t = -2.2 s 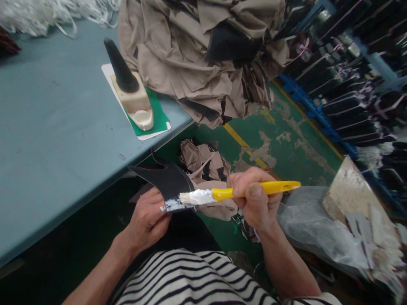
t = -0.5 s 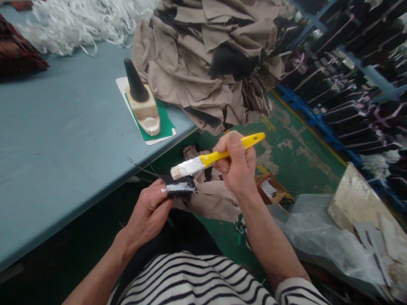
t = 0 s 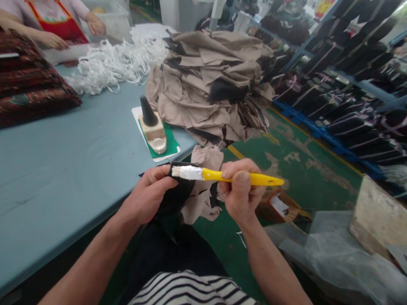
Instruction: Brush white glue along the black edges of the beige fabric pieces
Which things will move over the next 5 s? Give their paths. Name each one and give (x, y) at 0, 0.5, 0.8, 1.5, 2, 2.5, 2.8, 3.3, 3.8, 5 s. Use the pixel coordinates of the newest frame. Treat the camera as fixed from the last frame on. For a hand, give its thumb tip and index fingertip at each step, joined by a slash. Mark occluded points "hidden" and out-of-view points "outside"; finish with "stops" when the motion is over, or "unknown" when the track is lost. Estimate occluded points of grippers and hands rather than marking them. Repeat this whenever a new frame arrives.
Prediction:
yellow-handled glue brush: (221, 176) (220, 191) (226, 192) (256, 202) (229, 204) (219, 207) (206, 208) (196, 237) (170, 239) hidden
beige fabric piece with black edge: (189, 188) (189, 192) (193, 192) (193, 201) (188, 197) (185, 200) (180, 207) (168, 215) (142, 219) outside
left hand: (183, 183)/(187, 180) (182, 186)/(184, 180) (185, 187)/(189, 177) (178, 191)/(184, 181) (178, 189)/(183, 179) (178, 194)/(179, 184) (176, 201)/(182, 186) (162, 207)/(167, 193) (125, 221)/(134, 203) unknown
right hand: (237, 173)/(220, 179) (220, 211)/(210, 196) (222, 211)/(215, 198) (260, 243)/(240, 217) (225, 226)/(221, 212) (205, 233)/(206, 217) (195, 237)/(195, 220) (182, 284)/(180, 248) unknown

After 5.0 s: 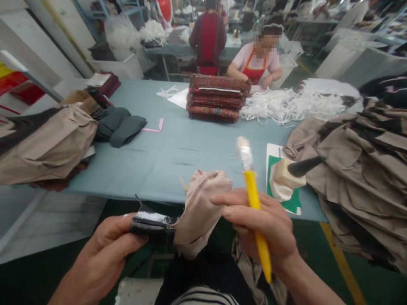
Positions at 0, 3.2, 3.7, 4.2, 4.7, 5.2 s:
yellow-handled glue brush: hidden (49, 62) (31, 71) (63, 94) (73, 104) (66, 97)
beige fabric piece with black edge: (188, 216) (63, 136) (31, 150) (53, 159) (31, 149) (27, 150)

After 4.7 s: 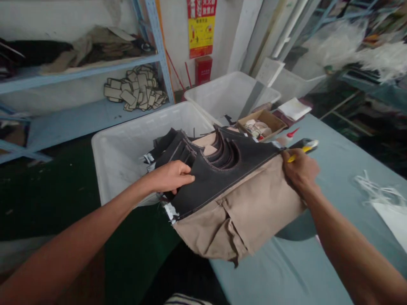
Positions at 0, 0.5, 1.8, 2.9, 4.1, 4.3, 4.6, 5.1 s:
yellow-handled glue brush: (301, 152) (320, 151) outside hidden hidden hidden hidden outside
right hand: (281, 153)/(286, 154) (294, 152)/(298, 151) outside outside unknown

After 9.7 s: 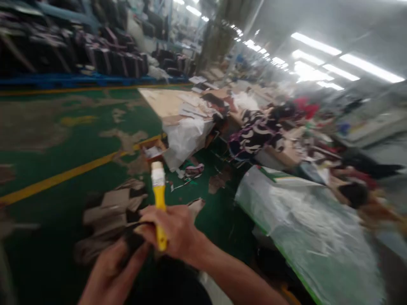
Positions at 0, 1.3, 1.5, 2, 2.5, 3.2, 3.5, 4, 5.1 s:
yellow-handled glue brush: (160, 206) (70, 285) (68, 301) (62, 292) outside (76, 280) (28, 290) (39, 268) (47, 281)
beige fabric piece with black edge: (143, 233) (62, 290) (60, 294) (58, 291) (59, 297) (58, 304) outside outside outside
left hand: (174, 237)/(178, 223) outside outside outside outside outside outside outside outside/(46, 296)
right hand: (134, 234)/(137, 229) outside/(67, 302) outside outside outside (62, 261)/(86, 276) outside (25, 251)/(47, 267) (17, 302)/(38, 295)

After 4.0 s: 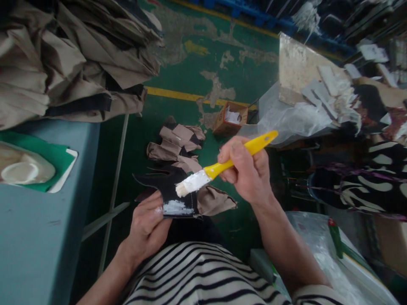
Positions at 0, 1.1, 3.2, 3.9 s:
yellow-handled glue brush: (224, 165) (320, 221) (293, 244) (275, 198)
beige fabric piece with black edge: (184, 195) (199, 200) (197, 186) (207, 221)
left hand: (170, 208)/(169, 230) (212, 191)/(209, 187) (195, 185)/(201, 184) (214, 222)/(216, 212)
right hand: (231, 144)/(220, 167) (310, 223)/(265, 207) (271, 261)/(243, 235) (251, 195)/(243, 201)

